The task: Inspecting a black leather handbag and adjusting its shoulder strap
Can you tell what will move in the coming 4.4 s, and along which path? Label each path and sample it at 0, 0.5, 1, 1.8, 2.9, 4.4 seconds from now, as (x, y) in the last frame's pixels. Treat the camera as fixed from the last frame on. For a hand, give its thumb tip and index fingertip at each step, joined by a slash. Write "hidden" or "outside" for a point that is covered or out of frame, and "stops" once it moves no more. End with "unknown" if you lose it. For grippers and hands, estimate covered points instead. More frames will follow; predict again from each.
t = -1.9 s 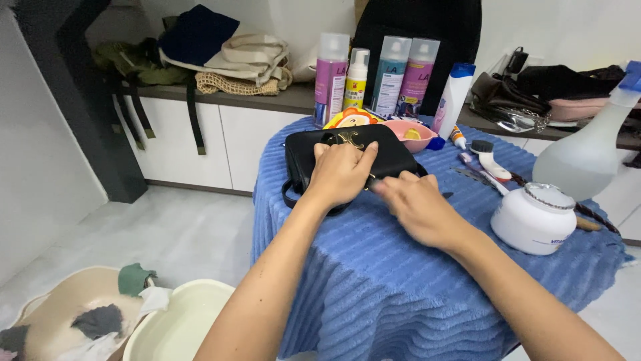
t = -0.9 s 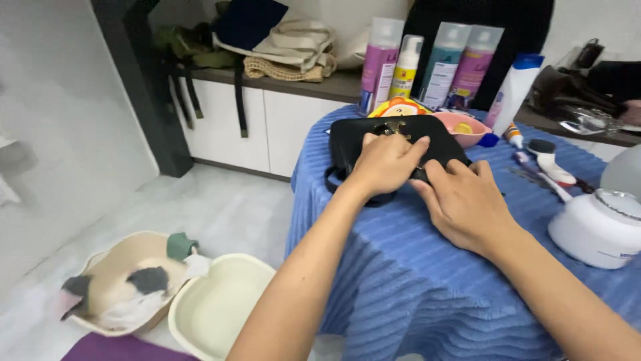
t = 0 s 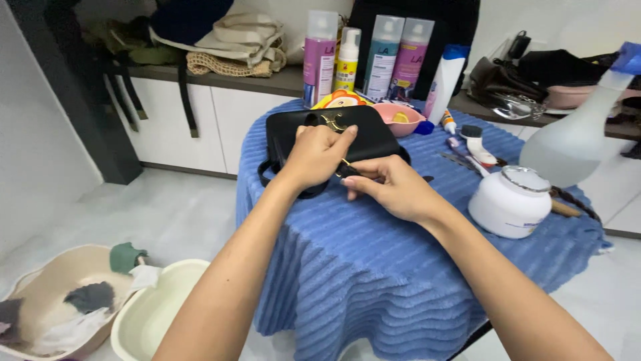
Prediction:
left hand: (357, 131)/(336, 164) (359, 128)/(338, 165) (359, 133)/(335, 169) (349, 120)/(338, 160) (348, 120)/(329, 161) (352, 127)/(340, 160)
right hand: (348, 184)/(338, 178) (356, 175)/(343, 171) (351, 198)/(331, 174) (361, 170)/(360, 178) (353, 178)/(352, 195) (362, 175)/(373, 174)

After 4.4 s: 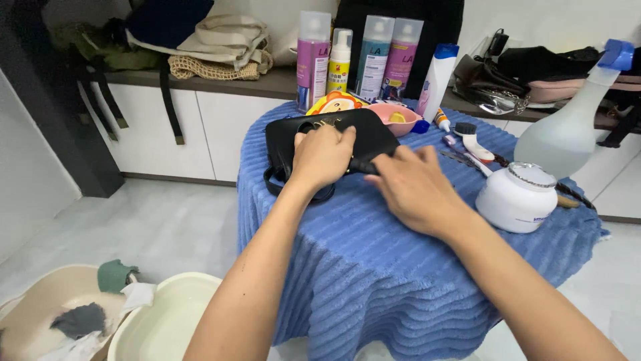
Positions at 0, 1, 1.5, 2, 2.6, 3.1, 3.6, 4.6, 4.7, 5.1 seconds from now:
left hand: (356, 130)/(344, 164) (355, 133)/(344, 168) (351, 129)/(345, 164) (320, 108)/(332, 130) (326, 110)/(335, 129) (330, 117)/(336, 138) (335, 115)/(328, 155) (334, 121)/(327, 149) (339, 120)/(330, 152) (344, 121)/(335, 153)
right hand: (369, 178)/(378, 176) (369, 173)/(375, 164) (389, 167)/(373, 156) (369, 164)/(369, 131) (364, 173)/(358, 144) (364, 176)/(357, 140) (344, 197)/(352, 145) (373, 157)/(370, 162) (370, 160)/(369, 160) (367, 157)/(376, 147)

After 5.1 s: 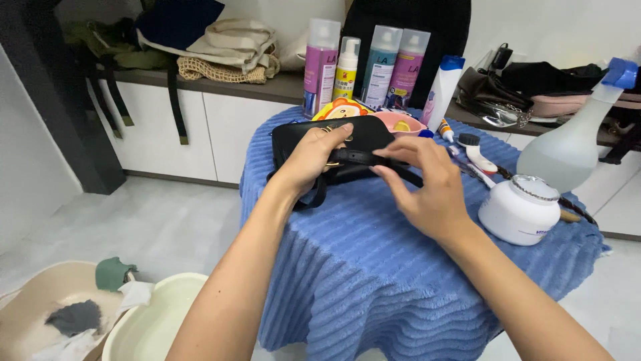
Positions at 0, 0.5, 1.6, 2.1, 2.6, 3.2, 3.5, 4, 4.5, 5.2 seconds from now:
black leather handbag with shoulder strap: (335, 150) (335, 150) (338, 149) (342, 149) (347, 150) (343, 150) (344, 122) (330, 147) (359, 147) (345, 142)
left hand: (353, 128)/(343, 159) (361, 147)/(345, 180) (360, 138)/(345, 168) (372, 148)/(346, 184) (374, 157)/(346, 185) (331, 170)/(286, 125) (308, 107)/(281, 65) (290, 106)/(279, 101) (429, 258)/(403, 228) (378, 155)/(379, 170)
right hand: (376, 164)/(385, 154) (358, 186)/(374, 177) (383, 184)/(375, 173) (368, 186)/(378, 207) (393, 164)/(391, 151) (395, 157)/(392, 153) (397, 157)/(388, 149) (407, 142)/(402, 156) (426, 136)/(410, 134) (379, 164)/(385, 200)

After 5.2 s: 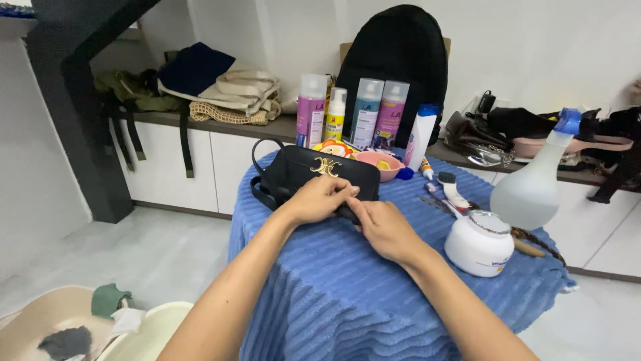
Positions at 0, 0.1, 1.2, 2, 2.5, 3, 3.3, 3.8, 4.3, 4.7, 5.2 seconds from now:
left hand: (353, 190)/(354, 203) (354, 191)/(355, 203) (350, 191)/(351, 204) (357, 213)/(356, 212) (359, 221)/(354, 209) (360, 218)/(360, 211) (361, 219)/(355, 215) (360, 215)/(354, 211) (366, 213)/(360, 204) (359, 221)/(358, 204) (359, 230)/(363, 212)
right hand: (349, 198)/(357, 230) (342, 211)/(348, 236) (338, 221)/(350, 216) (525, 200)/(508, 209) (480, 206)/(509, 258) (509, 179)/(503, 222) (501, 198)/(501, 200) (470, 160)/(460, 167) (391, 177)/(384, 196) (381, 193)/(389, 227) (357, 234)/(364, 236)

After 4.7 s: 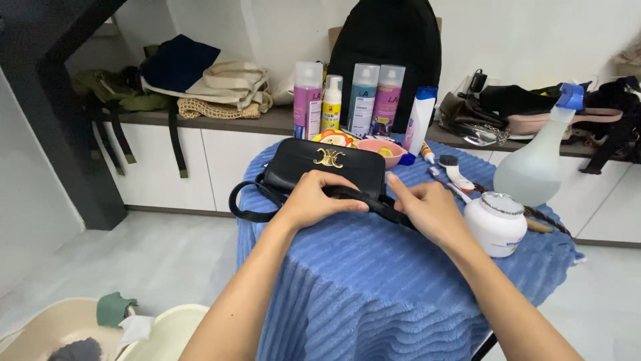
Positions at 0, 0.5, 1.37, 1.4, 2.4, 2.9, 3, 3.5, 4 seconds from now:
left hand: (366, 208)/(363, 192) (366, 218)/(367, 199) (345, 166)/(341, 186) (345, 166)/(342, 185) (356, 188)/(345, 207) (344, 172)/(339, 192) (345, 170)/(339, 193) (354, 191)/(343, 207) (355, 191)/(343, 209)
right hand: (386, 179)/(394, 212) (364, 222)/(370, 223) (391, 180)/(383, 187) (392, 181)/(382, 180) (366, 197)/(368, 217) (411, 167)/(402, 167) (413, 163)/(403, 160) (358, 206)/(360, 191) (363, 205)/(371, 194)

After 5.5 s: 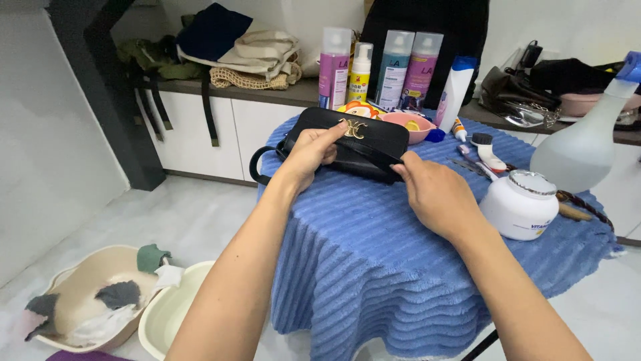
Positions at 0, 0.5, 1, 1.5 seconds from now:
left hand: (348, 124)/(331, 147) (351, 126)/(331, 150) (356, 132)/(336, 154) (368, 152)/(345, 168)
right hand: (398, 168)/(405, 175) (409, 148)/(406, 147) (386, 170)/(387, 157) (373, 178)/(376, 166)

